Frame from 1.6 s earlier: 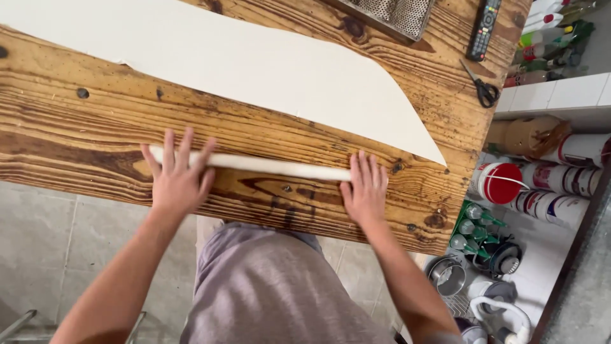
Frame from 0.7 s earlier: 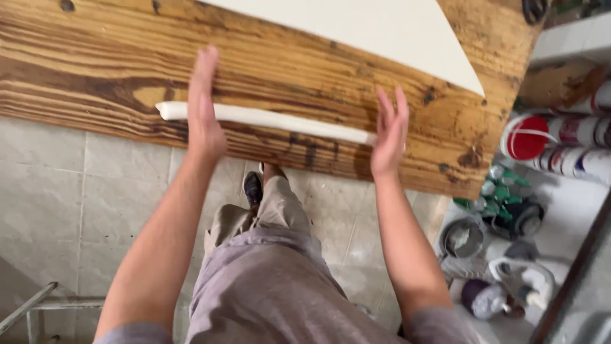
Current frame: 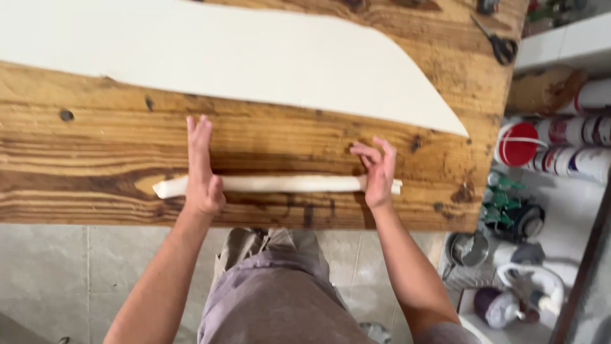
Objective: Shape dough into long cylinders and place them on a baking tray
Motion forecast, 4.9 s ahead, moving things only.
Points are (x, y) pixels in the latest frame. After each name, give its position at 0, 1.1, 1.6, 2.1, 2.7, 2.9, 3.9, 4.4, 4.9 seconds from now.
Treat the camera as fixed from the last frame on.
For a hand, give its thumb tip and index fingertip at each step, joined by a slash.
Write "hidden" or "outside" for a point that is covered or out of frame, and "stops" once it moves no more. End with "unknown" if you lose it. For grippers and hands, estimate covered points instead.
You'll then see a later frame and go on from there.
rolled dough cylinder: (282, 183) (294, 186) (294, 166) (294, 181) (292, 187) (291, 174) (297, 184) (300, 189) (301, 193)
left hand: (219, 186)/(213, 124) (230, 199)/(235, 157) (234, 146)/(233, 109) (229, 162)/(226, 132) (233, 174)/(225, 132) (229, 141)/(218, 100) (230, 190)/(233, 151) (231, 168)/(233, 136) (230, 163)/(228, 133)
right hand: (385, 170)/(378, 139) (380, 169)/(365, 148) (367, 152)/(368, 124) (386, 146)/(381, 127) (376, 169)/(379, 136) (379, 140)/(384, 103) (381, 158)/(368, 135) (372, 150)/(366, 128) (360, 156)/(347, 142)

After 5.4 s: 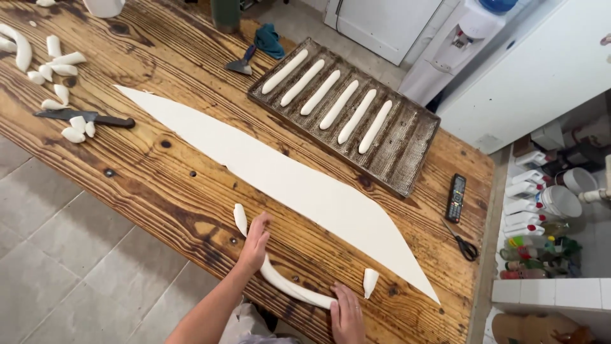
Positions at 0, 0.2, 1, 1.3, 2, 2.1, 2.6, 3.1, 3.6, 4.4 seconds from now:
rolled dough cylinder: (291, 289) (294, 286) (289, 296) (287, 298) (310, 278) (306, 283) (311, 268) (317, 252) (317, 268) (301, 291)
left hand: (267, 230)/(274, 218) (268, 227)/(275, 221) (251, 282)/(247, 263) (253, 287)/(257, 270) (286, 258)/(286, 239) (277, 279)/(282, 255) (287, 255)/(291, 230) (305, 248)/(311, 223) (303, 265)/(319, 249) (270, 278)/(273, 251)
right hand: (334, 298)/(331, 288) (333, 302)/(333, 288) (320, 321)/(336, 301) (322, 317)/(327, 301) (339, 293)/(352, 272) (334, 309)/(347, 286) (339, 286)/(349, 264) (336, 282)/(342, 256) (336, 292)/(342, 266) (336, 327)/(352, 308)

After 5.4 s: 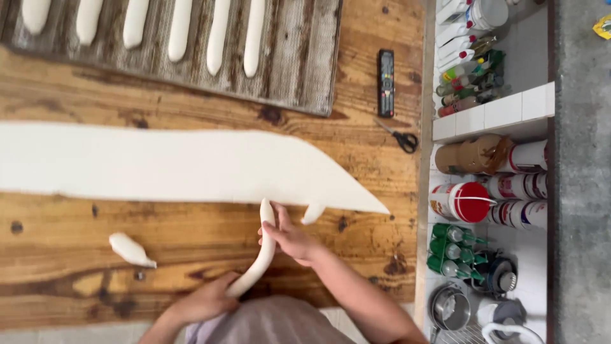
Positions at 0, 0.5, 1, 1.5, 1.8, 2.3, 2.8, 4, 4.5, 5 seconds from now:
rolled dough cylinder: (264, 253) (293, 42) (288, 33) stops
tapered dough offcut: (130, 250) (130, 250) (130, 250) (130, 250) (130, 250) (130, 250) (150, 266) hidden hidden hidden
short dough offcut: (313, 212) (313, 212) (313, 212) (313, 212) (313, 212) (310, 219) (145, 287) outside hidden hidden
left hand: (238, 302)/(244, 282) (294, 64)/(293, 67) (273, 41)/(280, 35) (277, 0)/outside (211, 112)/(210, 89) (121, 257)/(112, 236) (135, 250)/(145, 240) outside outside outside
right hand: (264, 221)/(270, 201) outside (315, 29)/(304, 25) outside (298, 149)/(298, 129) (302, 225)/(304, 214) (139, 296)/(134, 273) outside outside outside

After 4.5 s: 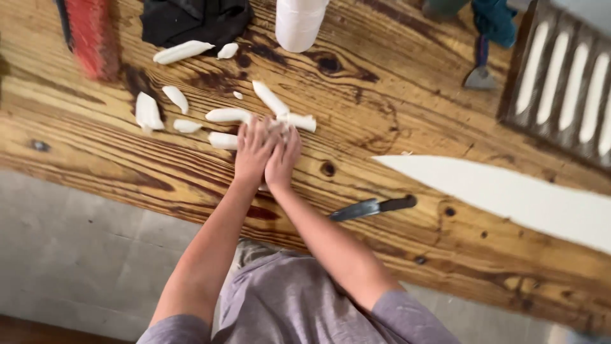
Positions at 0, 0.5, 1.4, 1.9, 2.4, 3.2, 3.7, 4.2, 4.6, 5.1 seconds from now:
long flat dough sheet: (511, 196) (511, 196) (511, 196) (511, 196) (511, 196) (511, 196) (512, 196) (515, 200) (521, 203) (516, 200)
bunch of dough scraps: (253, 124) (211, 109) (212, 111) (213, 104) (213, 104) hidden hidden hidden hidden hidden
left hand: (277, 141)/(279, 124) (203, 163)/(172, 122) (224, 172)/(234, 149) (229, 179)/(227, 152) (370, 236)/(383, 223) (429, 204)/(436, 180) (456, 174)/(455, 149) (473, 175)/(480, 152) (492, 196)/(501, 173) (515, 210)/(528, 191)
right hand: (280, 138)/(290, 125) (217, 171)/(232, 145) (244, 115)/(248, 95) (501, 249)/(499, 235) (492, 228)/(492, 216) (429, 201)/(435, 180) (464, 181)/(467, 158) (492, 184)/(503, 163) (515, 181)/(529, 164) (521, 204)/(533, 188)

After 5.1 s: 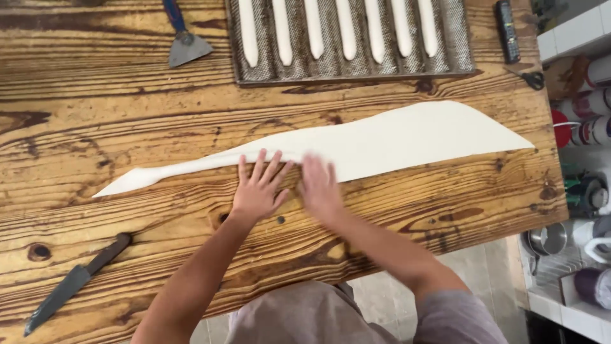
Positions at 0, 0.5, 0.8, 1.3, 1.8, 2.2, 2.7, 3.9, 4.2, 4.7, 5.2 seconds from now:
long flat dough sheet: (344, 150) (357, 146) (361, 145) (363, 137) (367, 133) (369, 130) (378, 126) (380, 124) (375, 128) (373, 129) (332, 134)
left hand: (288, 189)/(292, 161) (313, 184)/(313, 157) (330, 185)/(335, 157) (348, 175)/(356, 150) (365, 163)/(366, 136) (386, 162)/(385, 138) (399, 155)/(401, 130) (458, 137)/(463, 111) (470, 140)/(477, 116) (468, 128)/(476, 103) (465, 132)/(473, 110)
right hand: (302, 174)/(306, 150) (325, 175)/(329, 148) (341, 159)/(349, 135) (359, 168)/(361, 145) (388, 138)/(399, 114) (408, 137)/(413, 114) (433, 117)/(445, 91) (483, 106)/(491, 84) (479, 128)/(480, 106) (497, 110)/(496, 90) (502, 109)/(498, 92)

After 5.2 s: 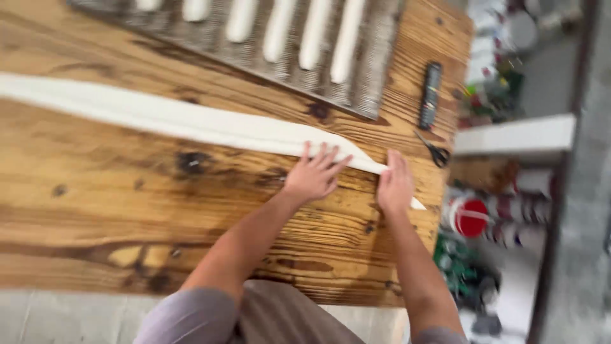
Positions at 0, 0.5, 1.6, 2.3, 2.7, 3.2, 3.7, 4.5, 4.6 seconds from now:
long flat dough sheet: (200, 124) (212, 117) (166, 115) stops
dark-handled kitchen knife: outside outside outside (73, 181) (173, 198) (146, 114) (64, 73) (174, 117) (215, 128)
left hand: (336, 180)/(350, 160) (123, 142)/(110, 102) outside outside (13, 97)/outside (18, 90)/outside (22, 86)/outside (32, 82)/outside (27, 85)/outside
right hand: (387, 173)/(390, 153) (375, 183)/(389, 170) (194, 199)/(194, 178) (73, 181)/(76, 173) (151, 214)/(164, 186) (137, 139)/(126, 95) (74, 94)/(33, 59) (230, 122)/(169, 112) (270, 133)/(214, 124)

